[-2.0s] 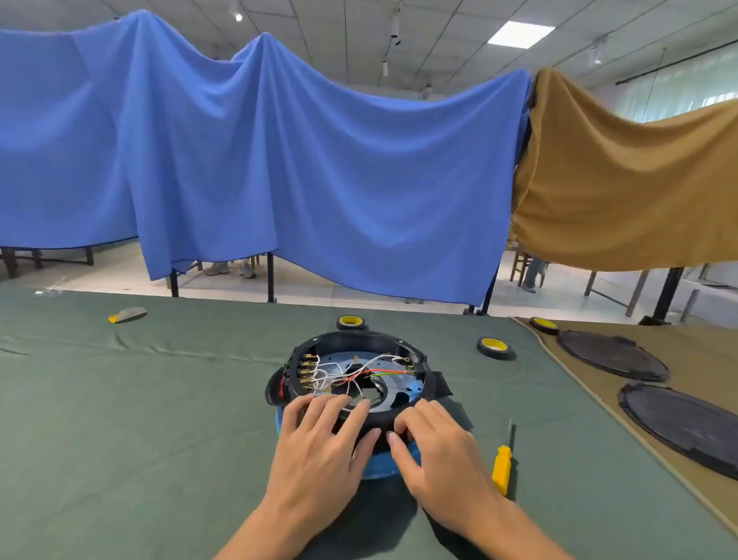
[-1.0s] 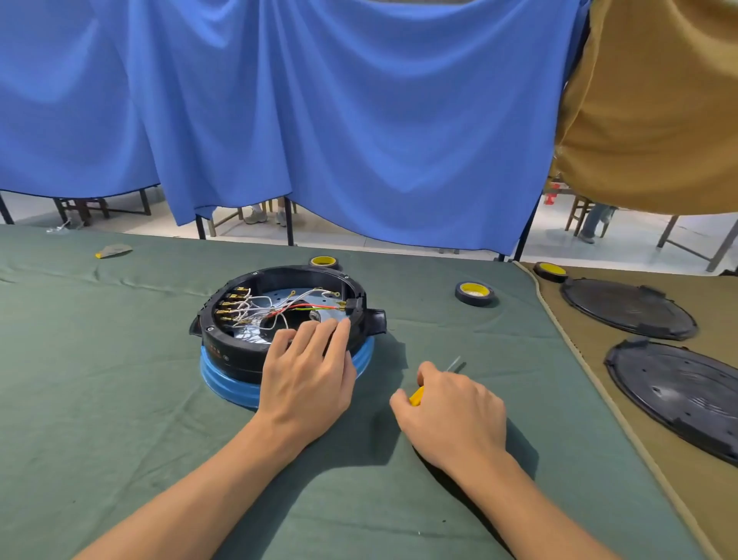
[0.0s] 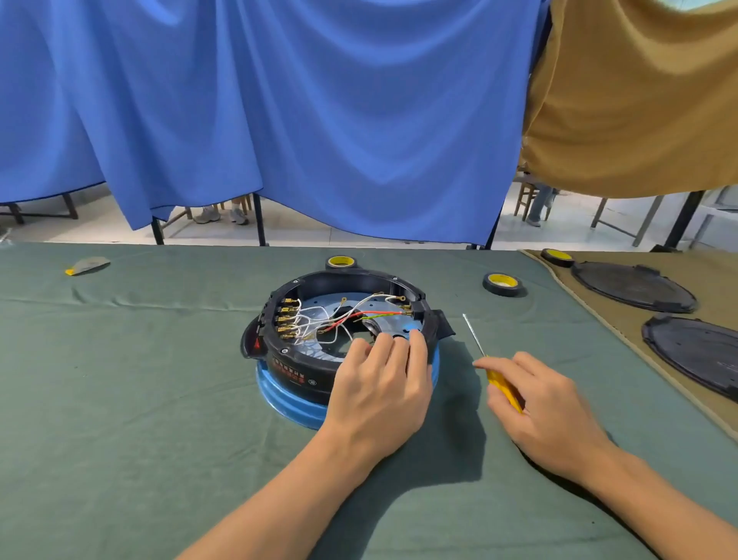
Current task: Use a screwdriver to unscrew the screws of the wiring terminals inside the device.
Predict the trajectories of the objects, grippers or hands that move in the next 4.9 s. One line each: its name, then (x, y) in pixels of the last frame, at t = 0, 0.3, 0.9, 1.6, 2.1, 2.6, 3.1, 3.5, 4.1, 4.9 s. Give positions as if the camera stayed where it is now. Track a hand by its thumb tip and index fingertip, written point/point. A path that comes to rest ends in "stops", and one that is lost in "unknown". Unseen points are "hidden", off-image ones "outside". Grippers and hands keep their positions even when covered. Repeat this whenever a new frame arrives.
round black and blue appliance base: (344, 341) (344, 341) (348, 348) (398, 374) (380, 373) (384, 371) (377, 370) (366, 381) (375, 380) (385, 408)
yellow-handled screwdriver: (492, 374) (450, 300) (403, 298) (444, 265) (444, 293) (446, 286) (462, 295) (474, 312) (489, 311) (466, 313)
left hand: (410, 358)/(402, 335) (418, 352)/(403, 343) (302, 299)/(294, 287) (330, 277)/(329, 269) (332, 281)/(329, 293) (345, 303)/(307, 287) (357, 306)/(312, 311) (341, 294)/(335, 292) (426, 313)/(421, 293) (402, 315)/(410, 292)
right hand: (489, 385)/(474, 367) (454, 308)/(434, 292) (406, 301)/(387, 292) (446, 267)/(439, 263) (442, 291)/(445, 284) (449, 287)/(446, 275) (474, 285)/(453, 296) (465, 309)/(471, 313) (478, 310)/(471, 321) (461, 309)/(461, 324)

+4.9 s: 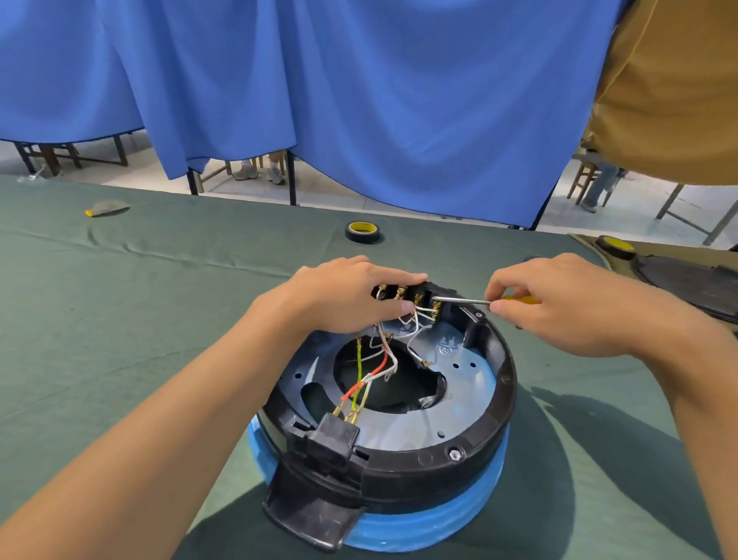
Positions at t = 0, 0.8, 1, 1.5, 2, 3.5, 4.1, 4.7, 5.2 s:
yellow-handled screwdriver: (494, 303) (490, 295) (488, 294) (494, 294) (484, 287) (476, 278) (483, 282) (486, 290) (473, 286)
left hand: (417, 295)/(430, 269) (418, 283)/(430, 266) (418, 281)/(429, 265) stops
right hand: (489, 297)/(486, 314) (486, 291)/(465, 293) (483, 290)/(459, 296) (494, 286)/(466, 296) (493, 276)/(464, 271) (508, 262)/(458, 270) (511, 261)/(461, 278) (504, 271)/(459, 277) (510, 270)/(462, 270)

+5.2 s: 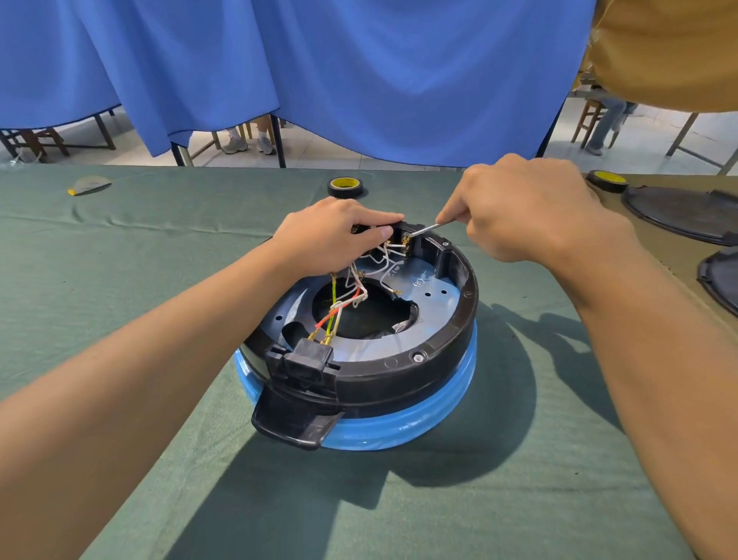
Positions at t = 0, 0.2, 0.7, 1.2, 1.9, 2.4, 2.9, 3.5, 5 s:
yellow-handled screwdriver: (444, 223) (442, 220) (440, 219) (441, 226) (440, 231) (436, 225) (439, 248) (466, 227) (450, 204)
left hand: (388, 220)/(403, 209) (388, 221)/(404, 210) (388, 220)/(404, 210) (387, 220)/(404, 210) (389, 219)/(403, 209) (391, 222)/(404, 210) (390, 228)/(405, 209) (384, 221)/(390, 205) (369, 217)/(389, 208)
right hand: (479, 202)/(433, 208) (480, 195)/(436, 213) (471, 195)/(431, 217) (472, 203)/(427, 219) (464, 210)/(421, 224) (496, 205)/(427, 217) (456, 237)/(423, 236) (453, 218)/(445, 209) (433, 211)/(428, 216)

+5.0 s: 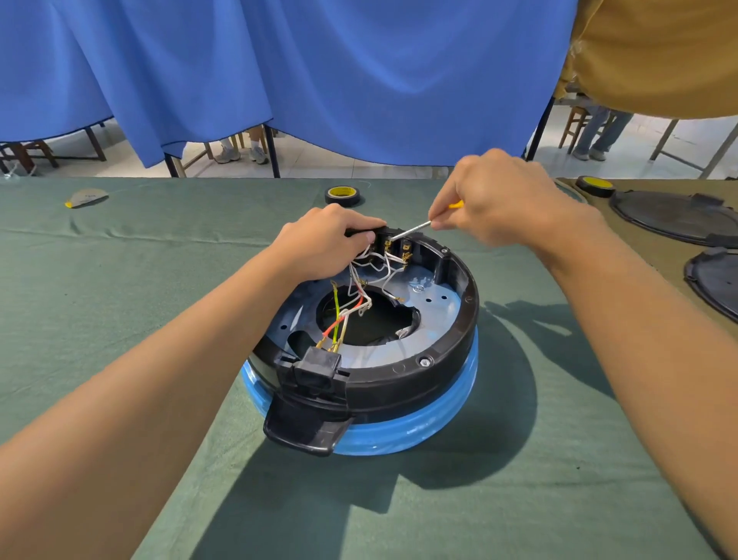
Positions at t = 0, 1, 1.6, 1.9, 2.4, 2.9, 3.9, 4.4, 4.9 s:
yellow-handled screwdriver: (447, 211) (445, 220) (416, 202) (415, 228) (424, 226) (433, 211) (431, 236) (414, 263) (451, 164)
short white wire with brass connectors: hidden hidden hidden hidden hidden hidden (408, 288) (402, 245) (395, 185)
right hand: (431, 218)/(427, 223) (438, 219)/(409, 227) (403, 217)/(391, 224) (421, 219)/(405, 232) (432, 213)/(410, 224) (430, 214)/(411, 226) (435, 219)/(428, 236) (394, 290)/(397, 282) (400, 213)/(406, 213)

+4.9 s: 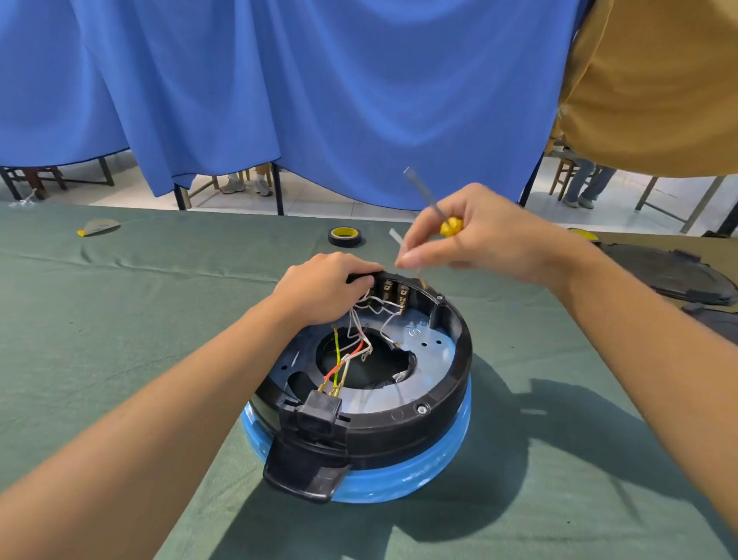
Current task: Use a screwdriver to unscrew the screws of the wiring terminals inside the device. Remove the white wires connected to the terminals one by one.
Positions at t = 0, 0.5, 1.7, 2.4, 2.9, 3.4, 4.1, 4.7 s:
yellow-handled screwdriver: (449, 224) (488, 287) (409, 279) (420, 268) (405, 244) (403, 244) (403, 242) (410, 259)
short white wire with brass connectors: (398, 239) (473, 297) (459, 300) stops
left hand: (370, 270)/(390, 265) (369, 268)/(386, 262) (348, 282)/(371, 274) stops
right hand: (402, 265)/(407, 264) (465, 297)/(472, 305) (402, 274)/(400, 283) (403, 273)/(401, 280) (395, 250)/(393, 256) (396, 253)/(395, 260) (396, 257)/(385, 264) (368, 287)/(367, 284)

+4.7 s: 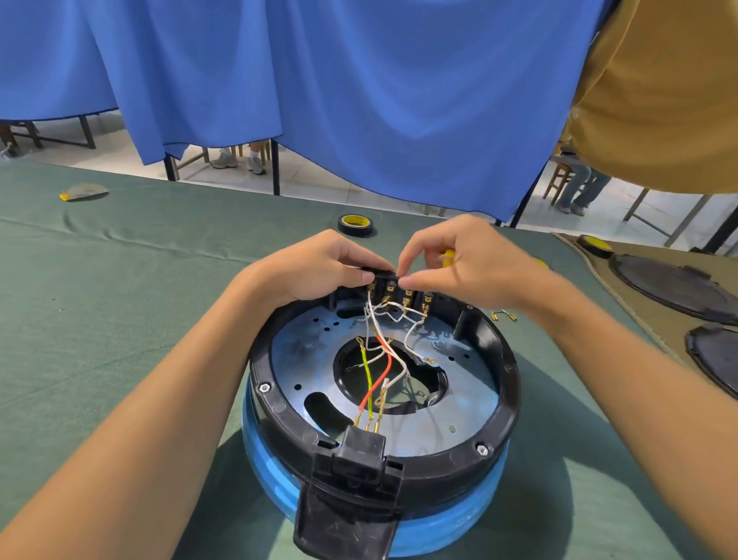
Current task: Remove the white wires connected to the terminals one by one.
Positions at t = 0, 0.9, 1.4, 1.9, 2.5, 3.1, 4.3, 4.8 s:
yellow-handled screwdriver: (449, 257) (443, 268) (564, 286) (563, 281) (548, 276) (435, 243) (428, 260) (427, 261)
short white wire with brass connectors: hidden (398, 306) (499, 338) (524, 285) (527, 303) (527, 303) hidden hidden
left hand: (372, 274)/(397, 270) (370, 276)/(396, 272) (370, 277)/(399, 271) (373, 277)/(399, 271) (373, 278)/(392, 269) (366, 278)/(379, 275) stops
right hand: (398, 285)/(399, 281) (401, 297)/(402, 301) (499, 332)/(496, 327) (527, 295)/(529, 301) (517, 285)/(531, 289) (430, 257)/(439, 247) (429, 233)/(428, 264) (428, 230)/(426, 263)

